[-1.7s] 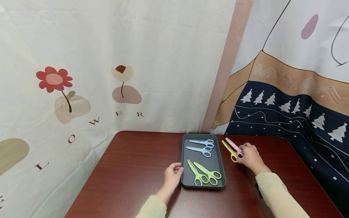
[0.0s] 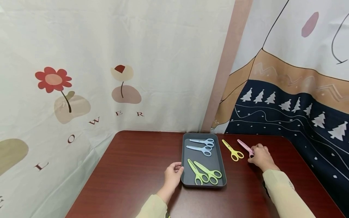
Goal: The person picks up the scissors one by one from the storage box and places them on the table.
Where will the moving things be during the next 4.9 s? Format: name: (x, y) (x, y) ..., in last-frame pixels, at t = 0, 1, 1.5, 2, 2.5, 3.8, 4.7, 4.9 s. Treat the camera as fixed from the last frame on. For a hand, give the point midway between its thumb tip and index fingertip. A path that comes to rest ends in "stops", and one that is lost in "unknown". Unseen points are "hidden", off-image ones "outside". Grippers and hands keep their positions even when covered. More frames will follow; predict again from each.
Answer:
right hand: (246, 156) (247, 158) (248, 158) (248, 158) (248, 157) (248, 156) (238, 149) (233, 148)

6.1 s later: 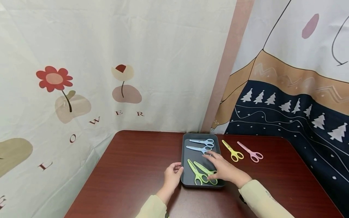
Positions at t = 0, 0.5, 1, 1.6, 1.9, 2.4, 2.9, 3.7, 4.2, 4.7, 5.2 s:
light green scissors: (207, 172) (207, 172) (208, 172) (207, 172) (207, 173) (206, 172) (206, 169) (208, 164) (211, 161) (214, 160) (217, 159)
right hand: (200, 167) (201, 173) (204, 177) (206, 179) (206, 179) (205, 178) (205, 176) (206, 171) (209, 168) (212, 166) (216, 166)

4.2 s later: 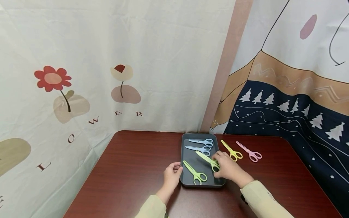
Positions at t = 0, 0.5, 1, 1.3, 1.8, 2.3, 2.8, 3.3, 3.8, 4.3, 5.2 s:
light green scissors: (210, 161) (213, 160) (217, 159) (219, 158) (223, 157) (227, 156) (231, 156) (234, 156) (239, 155) (244, 155) (250, 153)
right hand: (208, 168) (211, 166) (215, 166) (217, 165) (221, 164) (225, 163) (229, 163) (232, 162) (237, 161) (241, 162) (247, 159)

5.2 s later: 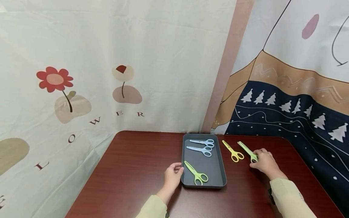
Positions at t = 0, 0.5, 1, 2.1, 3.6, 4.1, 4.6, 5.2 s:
light green scissors: (251, 154) (259, 154) (266, 154) (274, 159) hidden hidden (275, 158) (277, 159)
right hand: (248, 160) (257, 160) (263, 160) (271, 164) unknown

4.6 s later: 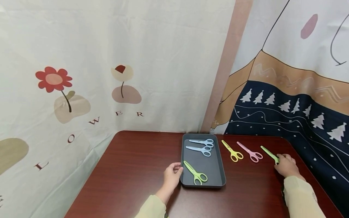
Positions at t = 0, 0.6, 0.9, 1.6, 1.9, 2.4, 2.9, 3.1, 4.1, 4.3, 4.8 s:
right hand: (274, 161) (256, 154) (244, 148) (226, 147) (218, 148) (208, 153) (199, 160) (196, 164) (189, 174) (189, 175) (190, 179)

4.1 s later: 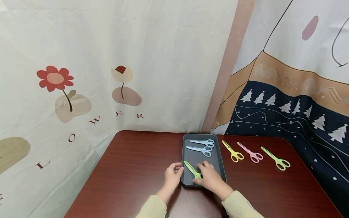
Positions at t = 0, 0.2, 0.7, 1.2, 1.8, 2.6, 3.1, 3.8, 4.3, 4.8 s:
light green scissors: (195, 173) (195, 173) (196, 174) (197, 173) (198, 173) (199, 172) (201, 168) (209, 162) (215, 161) (223, 160)
right hand: (190, 174) (190, 175) (190, 179) (193, 180) (195, 179) (196, 177) (198, 174) (205, 167) (211, 167) (220, 166)

